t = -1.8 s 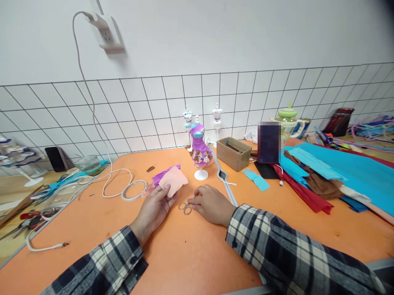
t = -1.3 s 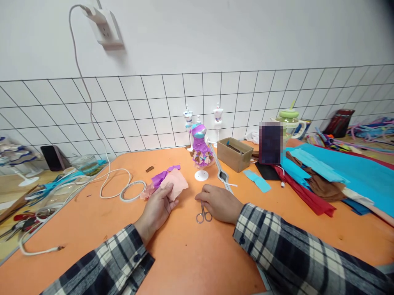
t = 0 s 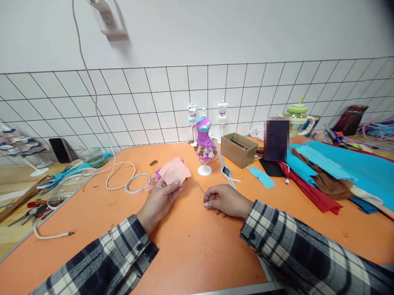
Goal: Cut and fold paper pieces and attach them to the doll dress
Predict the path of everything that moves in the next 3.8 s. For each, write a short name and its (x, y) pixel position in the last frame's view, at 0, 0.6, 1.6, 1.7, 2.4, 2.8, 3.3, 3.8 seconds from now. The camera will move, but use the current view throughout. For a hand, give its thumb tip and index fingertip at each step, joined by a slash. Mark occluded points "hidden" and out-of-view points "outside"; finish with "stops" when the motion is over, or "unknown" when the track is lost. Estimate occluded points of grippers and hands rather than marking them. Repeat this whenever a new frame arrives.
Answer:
peach paper sheet: (175, 171) (186, 176) (186, 177) (186, 177) (188, 181) stops
small metal scissors: (205, 196) (200, 206) stops
left hand: (182, 183)/(177, 173) (192, 189)/(189, 177) (193, 189)/(189, 179) (192, 189)/(189, 179) (192, 186)/(193, 174) (193, 188)/(187, 173) (193, 188)/(186, 172) (185, 182)/(186, 175)
right hand: (206, 205)/(205, 204) (193, 217)/(195, 214) (192, 213)/(200, 215) stops

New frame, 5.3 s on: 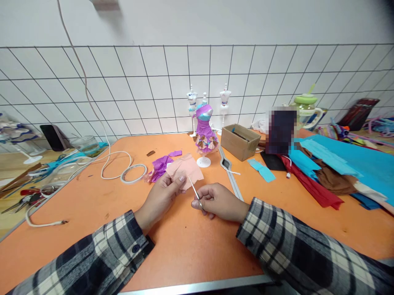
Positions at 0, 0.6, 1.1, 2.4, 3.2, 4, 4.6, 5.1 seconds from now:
peach paper sheet: (187, 170) (189, 175) (189, 175) (189, 175) (189, 175) (188, 177) (187, 178) (187, 180)
left hand: (188, 178)/(188, 175) (190, 179)/(189, 182) (189, 179)/(187, 183) (189, 179)/(189, 178) (191, 180)/(190, 174) unknown

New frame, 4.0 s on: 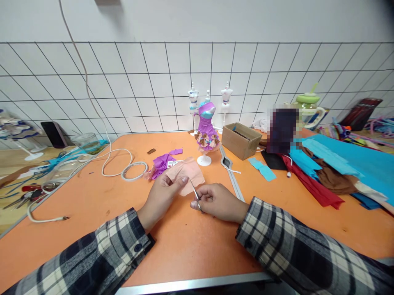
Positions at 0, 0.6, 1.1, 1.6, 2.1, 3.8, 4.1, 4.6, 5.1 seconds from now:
peach paper sheet: (189, 175) (188, 176) (187, 179) (186, 179) (187, 183) hidden (188, 187) (188, 191) (187, 191)

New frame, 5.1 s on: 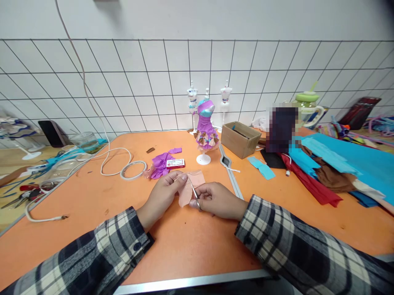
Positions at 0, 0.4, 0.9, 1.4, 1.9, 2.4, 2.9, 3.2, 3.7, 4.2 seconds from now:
peach paper sheet: (187, 189) (188, 190) (187, 190) (187, 193) (188, 193) (187, 195) (188, 194) (188, 196) (187, 200) (187, 200)

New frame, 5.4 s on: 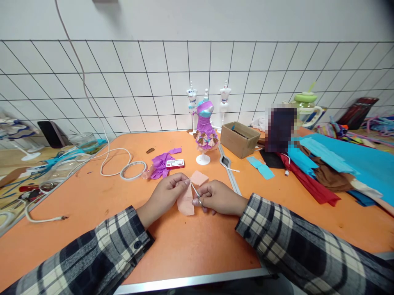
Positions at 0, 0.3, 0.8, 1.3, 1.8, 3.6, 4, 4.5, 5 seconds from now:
peach paper sheet: (185, 201) (186, 199) (186, 181) (188, 198) (186, 189) (189, 179) stops
small metal scissors: (197, 193) (199, 192) (204, 181) (205, 183) (201, 181) (199, 185) (203, 177) (155, 173) (169, 165)
left hand: (191, 181)/(190, 189) (191, 181)/(189, 189) (186, 173)/(187, 170) (187, 187)/(190, 180) (184, 178)/(184, 175) (152, 159)/(151, 160) (150, 182)/(152, 182) (142, 181)/(145, 183) (158, 174)/(160, 172)
right hand: (189, 206)/(196, 207) (189, 198)/(196, 204) (201, 179)/(195, 183) (198, 186)/(200, 181) (196, 190)/(198, 188) (196, 196)/(197, 193) (202, 187)/(202, 183) (161, 180)/(162, 174) (166, 171)/(170, 168)

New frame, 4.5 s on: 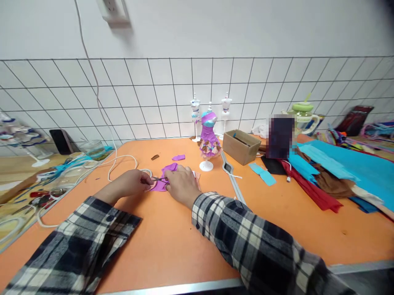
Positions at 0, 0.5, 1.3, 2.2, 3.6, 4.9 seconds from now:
small metal scissors: (161, 179) (175, 171) (208, 181) (213, 180) (212, 183) (208, 185)
small brown paper piece: (155, 157) (155, 157) (157, 158) (199, 182) (196, 193) (196, 198)
left hand: (149, 187)/(152, 189) (164, 180)/(165, 178) (158, 162)/(158, 161) (196, 182)/(194, 172) (196, 196)/(185, 205) (200, 199)/(192, 204)
right hand: (167, 186)/(168, 180) (172, 177)/(175, 174) (206, 187)/(207, 186) (203, 185)/(205, 182) (206, 193)/(205, 190) (202, 195)/(198, 188)

